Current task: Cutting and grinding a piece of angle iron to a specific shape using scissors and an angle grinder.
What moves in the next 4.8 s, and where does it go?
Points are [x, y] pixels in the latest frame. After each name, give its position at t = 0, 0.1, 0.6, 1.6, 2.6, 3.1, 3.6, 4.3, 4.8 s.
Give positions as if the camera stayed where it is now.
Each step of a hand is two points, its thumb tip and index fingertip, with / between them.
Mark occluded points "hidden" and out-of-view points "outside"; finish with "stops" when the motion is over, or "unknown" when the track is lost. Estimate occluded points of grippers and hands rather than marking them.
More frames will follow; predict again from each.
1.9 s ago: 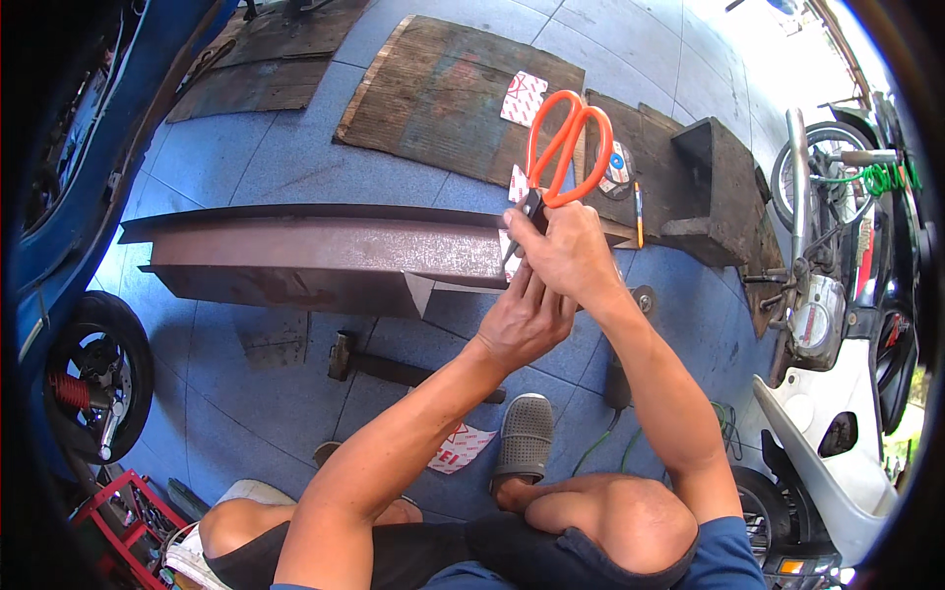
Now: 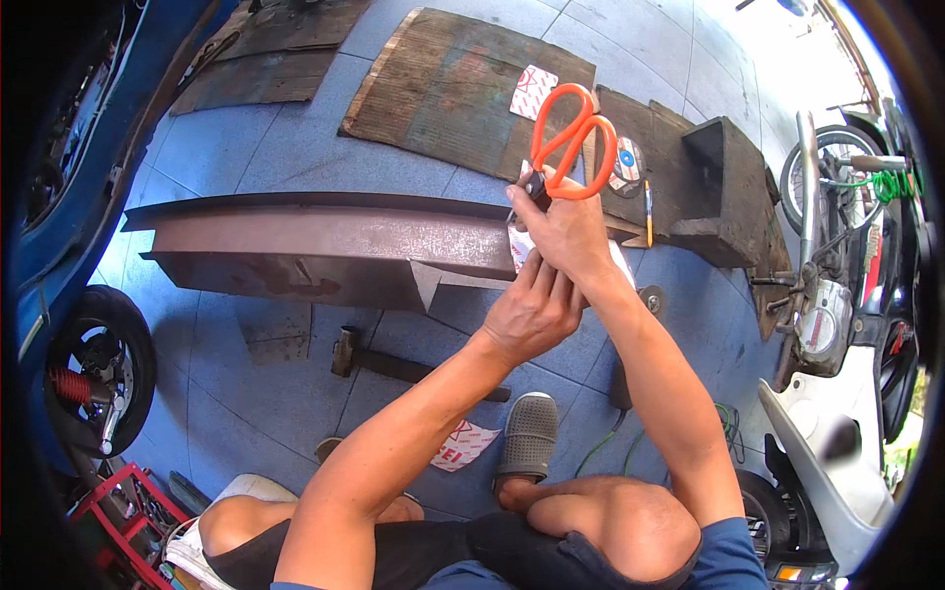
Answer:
orange-handled scissors: [561, 159] [560, 155] [581, 164] [580, 167] [711, 227] [677, 223] [661, 321] [574, 418] [574, 418]
long brown steel channel piece: [366, 248] [366, 248] [366, 248] [366, 248] [366, 248] [366, 248] [366, 248] [435, 271] [396, 269]
rectangular printed cardboard template: [524, 245] [524, 245] [524, 245] [524, 245] [524, 245] [524, 245] [524, 245] [611, 284] [581, 285]
left hand: [571, 293]/[569, 264] [567, 292]/[568, 263] [566, 287]/[567, 261] [566, 289]/[567, 263] [559, 274]/[565, 248] [556, 274]/[563, 248] [554, 275]/[562, 246] [543, 314]/[554, 268] [440, 315]/[456, 209]
right hand: [512, 191]/[527, 187] [512, 190]/[526, 185] [523, 184]/[532, 179] [524, 187]/[531, 181] [654, 220]/[658, 222] [627, 218]/[632, 216] [622, 344]/[631, 348] [621, 288]/[607, 297] [623, 300]/[615, 313]

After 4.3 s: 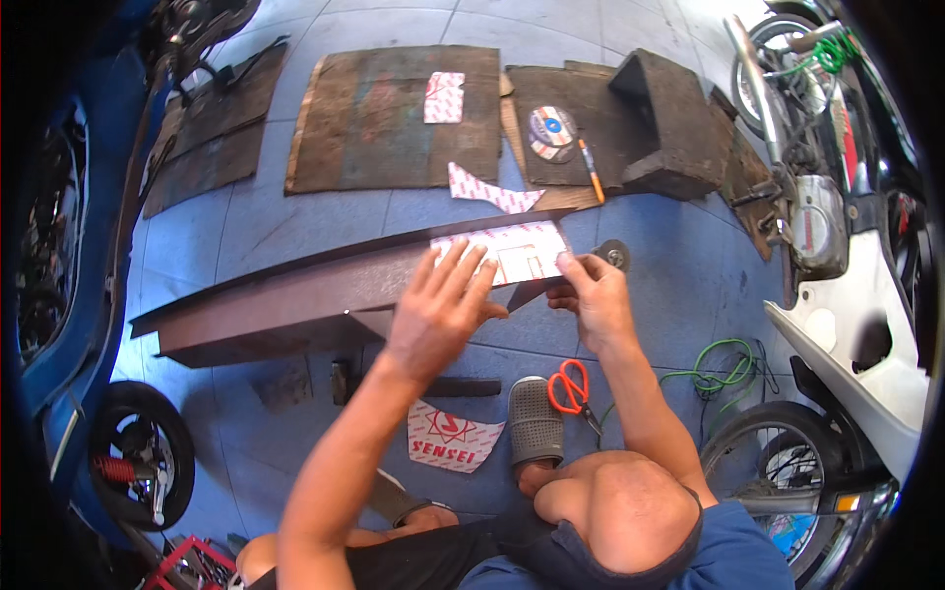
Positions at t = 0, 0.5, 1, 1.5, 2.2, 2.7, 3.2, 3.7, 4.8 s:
long brown steel channel piece: [351, 292] [342, 299] [360, 296] [368, 290] [357, 246] stops
rectangular printed cardboard template: [503, 254] [511, 263] [493, 267] [665, 231] [668, 304] stops
green angle grinder: [611, 260] [611, 260] [611, 260] [611, 260] [605, 312] [625, 302] [628, 244] [619, 250] [656, 288]
left hand: [488, 301]/[480, 255] [398, 328]/[383, 232] [390, 332]/[380, 232] [385, 334]/[377, 229] [374, 236]/[379, 184] [378, 219]/[379, 197] [572, 335]/[588, 292] [576, 342]/[582, 295] [333, 326]/[313, 264]
right hand: [562, 253]/[555, 267] [568, 264]/[570, 279] [523, 297]/[540, 261] [689, 248]/[684, 255] [594, 333]/[601, 322] [619, 315]/[615, 314] [625, 235]/[597, 248] [615, 244]/[594, 253] [641, 307]/[650, 287]

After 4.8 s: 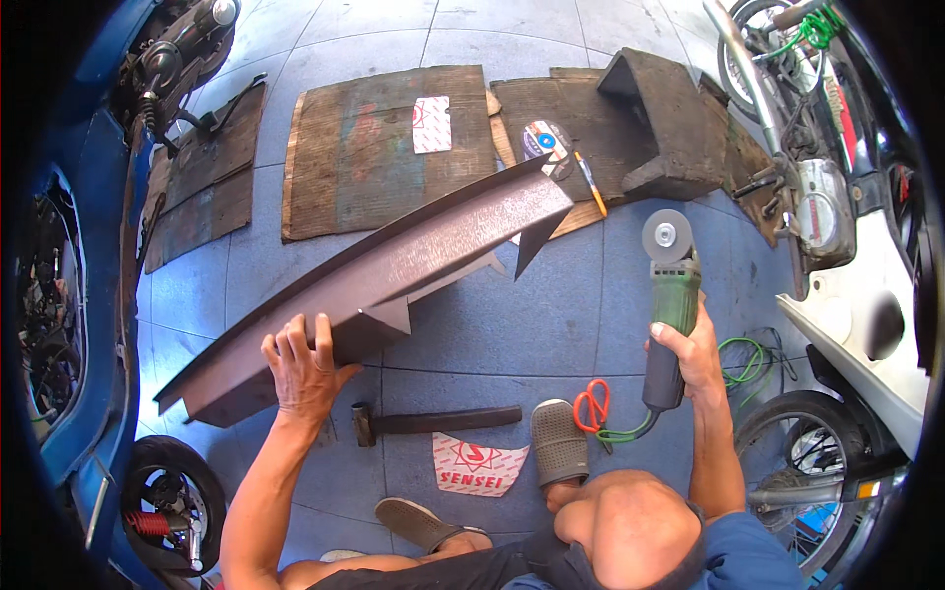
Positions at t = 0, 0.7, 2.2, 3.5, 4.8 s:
long brown steel channel piece: [369, 288] [351, 258] [421, 273] [432, 284] [430, 282]
green angle grinder: [672, 307] [656, 301] [678, 236] [656, 230] [650, 221]
worn square plywood board: [387, 147] [371, 105] stops
left hand: [352, 371]/[324, 316] [349, 337]/[315, 273] [332, 402]/[314, 305] [356, 402]/[334, 306] [355, 399]/[334, 302]
right hand: [658, 327]/[666, 303] [641, 326]/[654, 293] [668, 282]/[677, 240] [660, 267]/[665, 217] [658, 259]/[662, 210]

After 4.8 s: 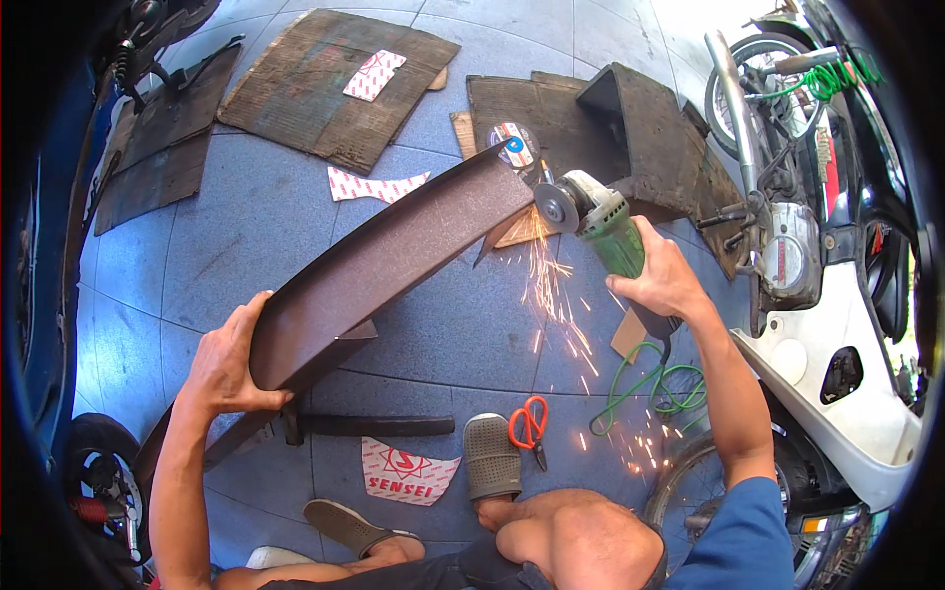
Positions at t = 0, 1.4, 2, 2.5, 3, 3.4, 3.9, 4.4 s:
long brown steel channel piece: [369, 277] [365, 291] [361, 297] stops

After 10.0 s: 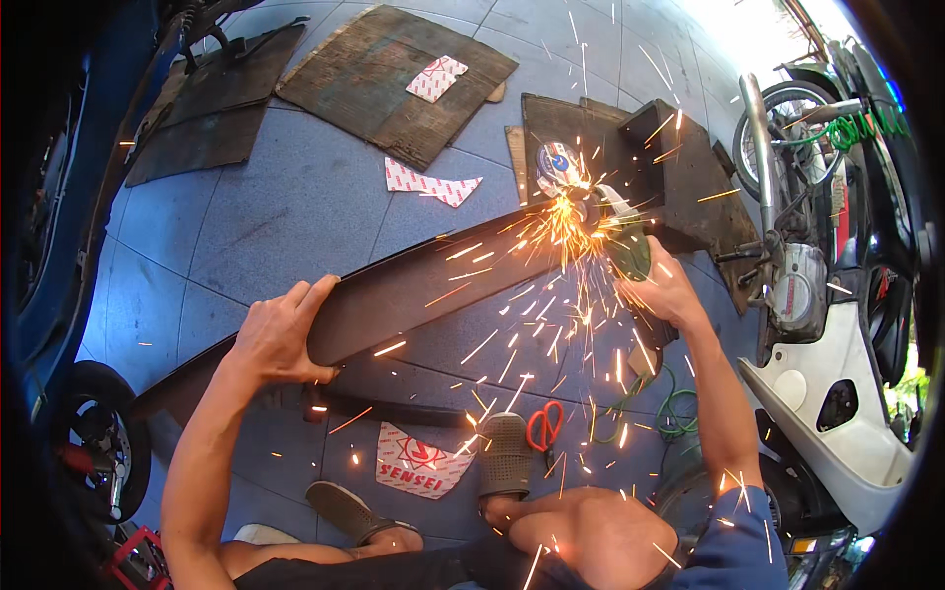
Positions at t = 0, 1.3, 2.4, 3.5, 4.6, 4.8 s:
long brown steel channel piece: [402, 292] [403, 289] [403, 289] [405, 287] [381, 250] [384, 256]
green angle grinder: [628, 251] [630, 252] [625, 247] [622, 245] [654, 306] [640, 305]
left hand: [326, 374]/[329, 277] [322, 368]/[326, 274] [324, 372]/[326, 275] [328, 369]/[329, 275] [301, 335]/[308, 232] [303, 342]/[308, 241]
right hand: [619, 283]/[634, 246] [622, 284]/[640, 245] [617, 276]/[635, 238] [617, 279]/[635, 238] [637, 329]/[656, 296] [625, 331]/[643, 297]

